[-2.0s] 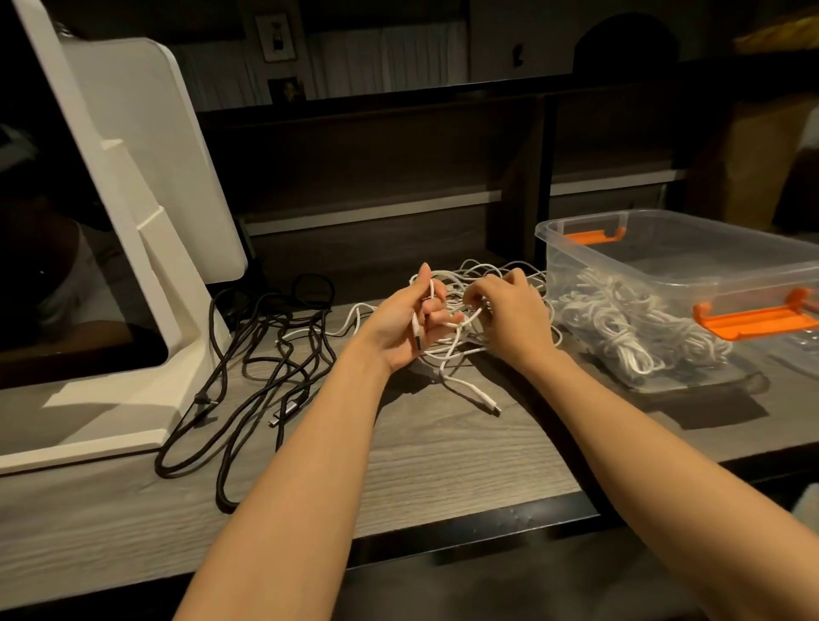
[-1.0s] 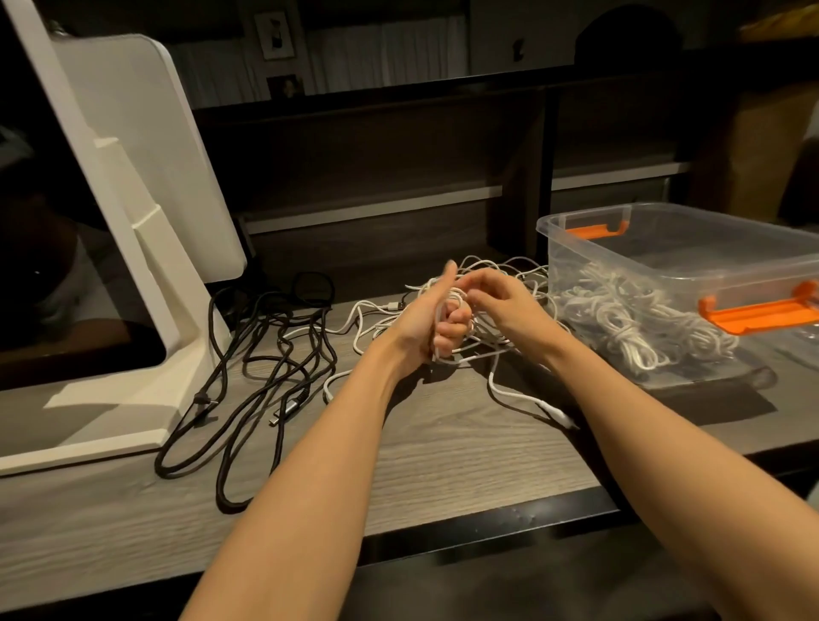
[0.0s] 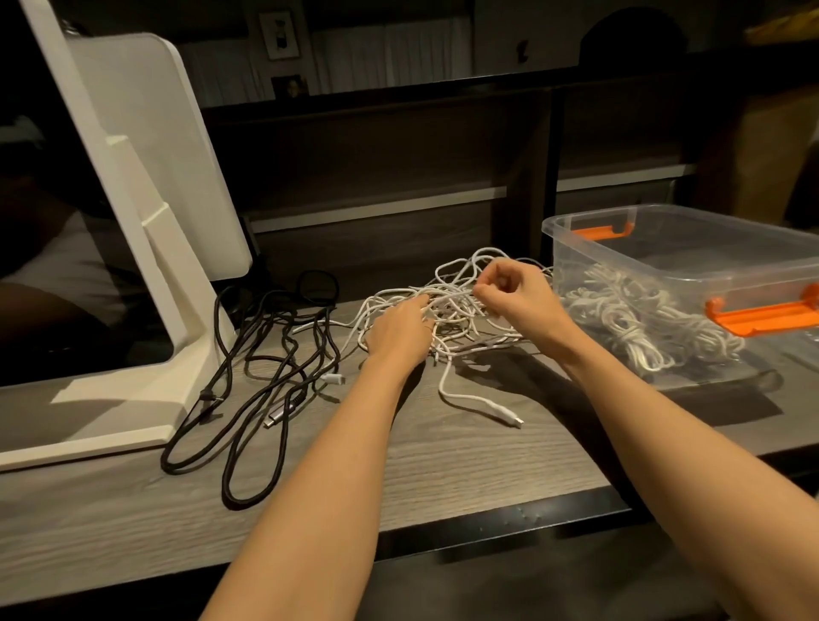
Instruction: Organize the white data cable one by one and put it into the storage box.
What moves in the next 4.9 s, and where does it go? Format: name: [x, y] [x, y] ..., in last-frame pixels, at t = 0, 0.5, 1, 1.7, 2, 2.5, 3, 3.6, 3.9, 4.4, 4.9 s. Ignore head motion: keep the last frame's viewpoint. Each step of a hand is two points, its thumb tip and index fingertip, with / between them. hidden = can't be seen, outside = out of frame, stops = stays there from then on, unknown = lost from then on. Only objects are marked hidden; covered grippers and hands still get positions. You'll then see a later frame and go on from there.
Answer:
white data cable: [450, 305] [456, 305] [455, 299] [453, 308] [464, 310] [456, 299] [450, 307] [467, 296] [455, 310] [457, 316] [462, 310]
left hand: [429, 310]/[430, 294] [456, 291]/[441, 301] [432, 258]/[466, 260] [425, 260]/[445, 306] [452, 263]/[465, 325] [453, 270]/[461, 310] [446, 255]/[486, 276] [441, 258]/[439, 290] [451, 290]/[434, 309] [440, 272]/[446, 321] [491, 309]/[465, 327]
right hand: [471, 288]/[475, 294] [480, 282]/[480, 290] [459, 323]/[463, 329] [472, 273]/[471, 274] [459, 289]/[456, 286] [460, 293]/[466, 293] [488, 281]/[482, 274] [483, 263]/[495, 252] [462, 293]/[482, 266] [462, 291]/[464, 284] [483, 300]/[471, 282]

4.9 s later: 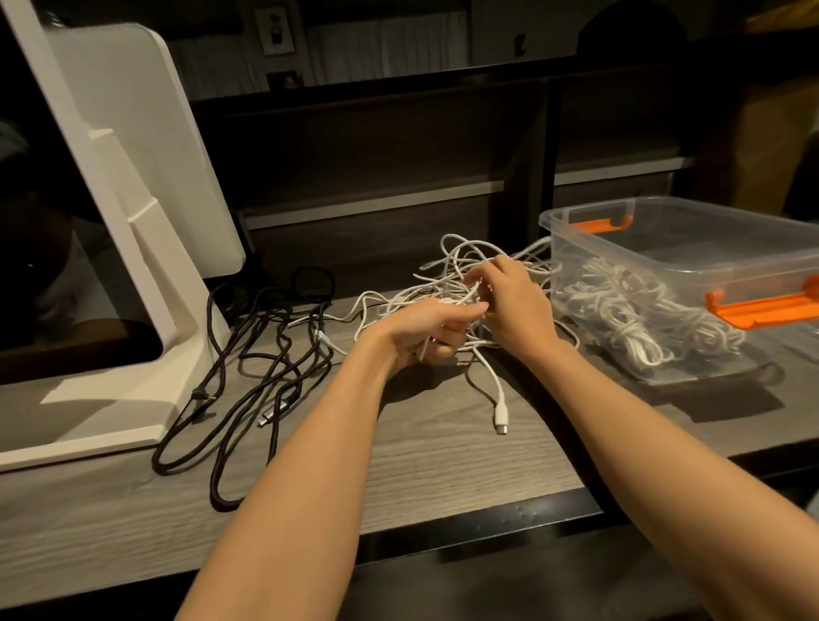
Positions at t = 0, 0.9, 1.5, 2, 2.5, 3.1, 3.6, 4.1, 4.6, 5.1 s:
white data cable: [458, 305] [435, 307] [439, 320] [443, 314] [442, 308] [440, 315] [446, 309] [435, 303] [431, 310] [456, 296]
left hand: [488, 304]/[461, 322] [415, 260]/[427, 287] [428, 272]/[437, 297] [456, 259]/[462, 314] [434, 261]/[452, 267] [418, 252]/[435, 303] [481, 273]/[485, 303] [416, 254]/[449, 257] [401, 247]/[429, 290] [497, 286]/[480, 317]
right hand: [480, 295]/[468, 276] [489, 276]/[491, 274] [467, 286]/[456, 272] [455, 294]/[460, 296] [490, 297]/[482, 285] [475, 277]/[473, 266] [468, 278]/[479, 291] [490, 302]/[484, 307] [468, 288]/[471, 282] [474, 286]/[465, 277]

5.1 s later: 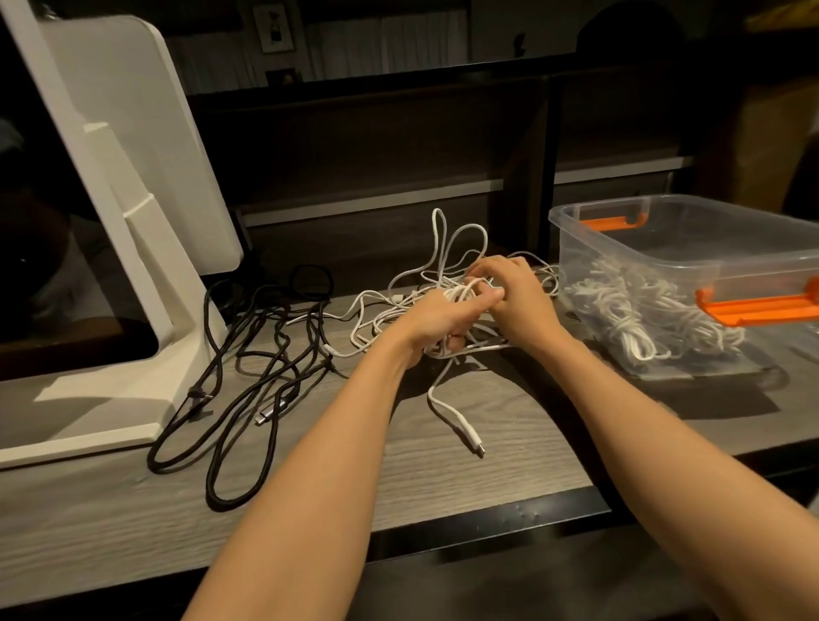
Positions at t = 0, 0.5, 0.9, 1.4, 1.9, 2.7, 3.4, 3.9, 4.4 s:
white data cable: [456, 294] [458, 294] [467, 284] [448, 291] [443, 302] [442, 295] [437, 285] [438, 323] [442, 306]
left hand: [497, 285]/[479, 315] [484, 279]/[476, 320] [494, 268]/[501, 311] [446, 256]/[472, 268] [430, 253]/[446, 278] [424, 253]/[432, 277] [449, 265]/[432, 253] [451, 297]/[445, 314] [469, 303]/[458, 330]
right hand: [474, 285]/[464, 276] [488, 277]/[492, 270] [503, 247]/[501, 241] [499, 267]/[505, 265] [499, 274]/[498, 269] [492, 265]/[496, 267] [497, 291]/[478, 249] [497, 302]/[492, 286] [539, 291]/[522, 285]

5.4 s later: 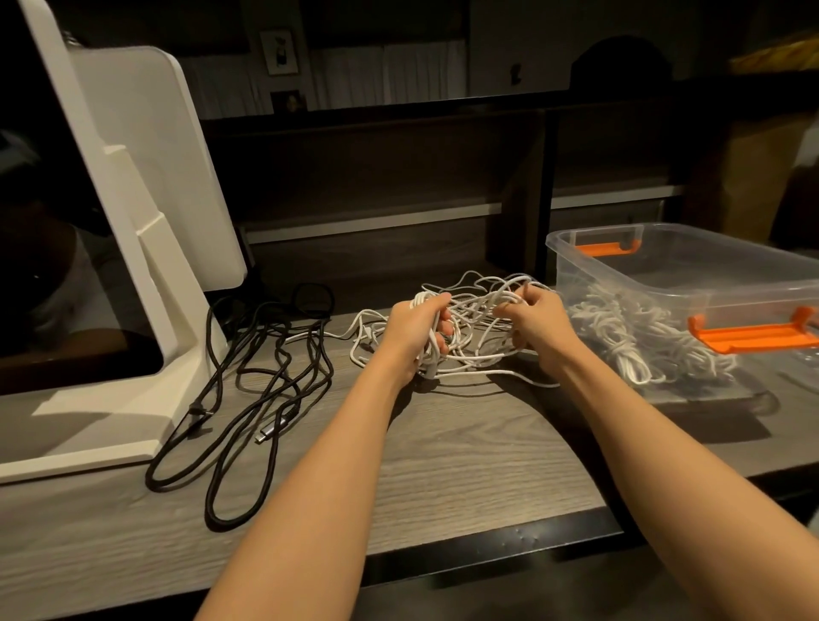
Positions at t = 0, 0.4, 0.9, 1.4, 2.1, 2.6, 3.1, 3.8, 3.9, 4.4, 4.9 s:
white data cable: [434, 333] [433, 331] [446, 340] [454, 338] [459, 322] [418, 314] [419, 316] [420, 323] [413, 321] [414, 327] [452, 332]
left hand: [448, 297]/[451, 319] [441, 293]/[446, 317] [453, 278]/[466, 335] [458, 275]/[460, 339] [501, 312]/[478, 344] [406, 263]/[429, 260] [421, 270]/[453, 289] [401, 273]/[445, 313] [396, 284]/[437, 310] [368, 280]/[384, 304] [437, 278]/[459, 322]
right hand: [492, 308]/[507, 308] [501, 301]/[509, 299] [499, 283]/[474, 268] [498, 277]/[487, 270] [480, 285]/[485, 305] [481, 315]/[492, 317] [485, 282]/[480, 301] [467, 308]/[484, 329] [459, 320]/[475, 339] [439, 344]/[467, 365] [460, 291]/[446, 317]

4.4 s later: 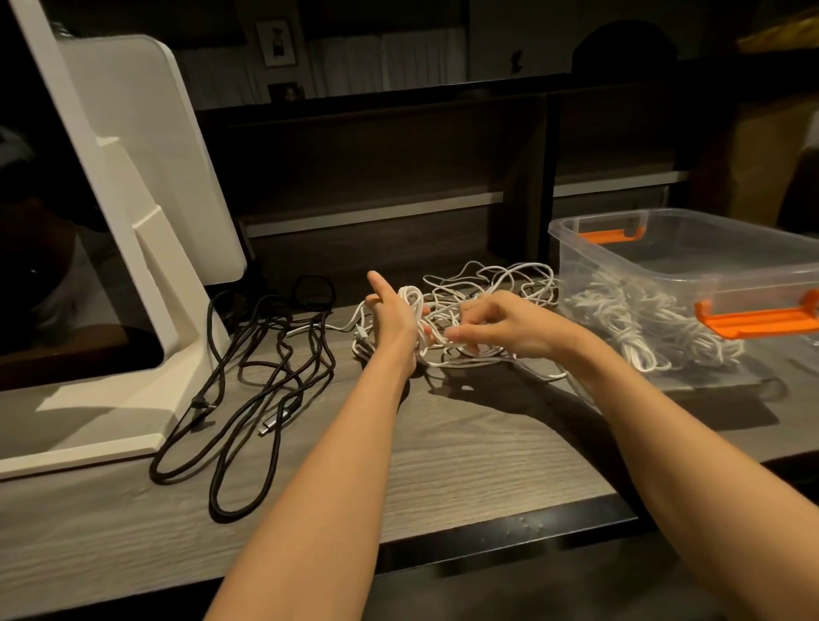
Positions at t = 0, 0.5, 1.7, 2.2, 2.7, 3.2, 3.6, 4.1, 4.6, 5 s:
white data cable: [416, 318] [454, 321] [434, 321] [461, 325] [450, 311] [453, 322] [451, 326] [448, 321] [458, 313] [473, 312]
left hand: [369, 271]/[386, 295] [439, 268]/[462, 312] [390, 273]/[408, 294] [454, 280]/[469, 291] [445, 260]/[456, 294] [452, 277]/[451, 308] [446, 281]/[464, 312] [448, 277]/[465, 310] [462, 300]/[466, 301] [475, 311]/[476, 304]
right hand: [441, 334]/[470, 355] [462, 279]/[448, 307] [448, 341]/[456, 345] [457, 296]/[459, 300] [462, 316]/[451, 316] [454, 325]/[448, 328] [457, 320]/[447, 315] [449, 308]/[452, 328] [460, 309]/[469, 331] [471, 315]/[478, 332]

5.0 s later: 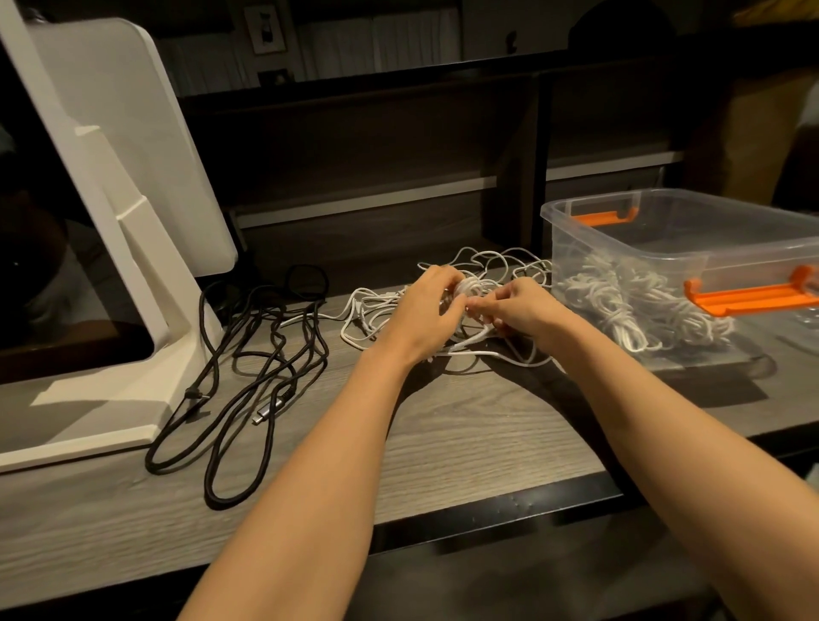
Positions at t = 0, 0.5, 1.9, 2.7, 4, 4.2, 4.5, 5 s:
white data cable: [465, 297] [464, 293] [471, 296] [455, 276] hidden hidden hidden hidden
left hand: [467, 296]/[468, 289] [481, 301]/[473, 269] [480, 306]/[490, 274] [470, 293]/[456, 273] [579, 201]/[592, 200] [565, 197]/[579, 201] [539, 194]/[552, 205] [473, 269]/[487, 278]
right hand: [463, 300]/[470, 317] [466, 291]/[468, 309] [478, 272]/[465, 275] [484, 268]/[469, 256] [605, 214]/[611, 226] [601, 203]/[598, 217] [573, 186]/[570, 199] [511, 251]/[504, 267]

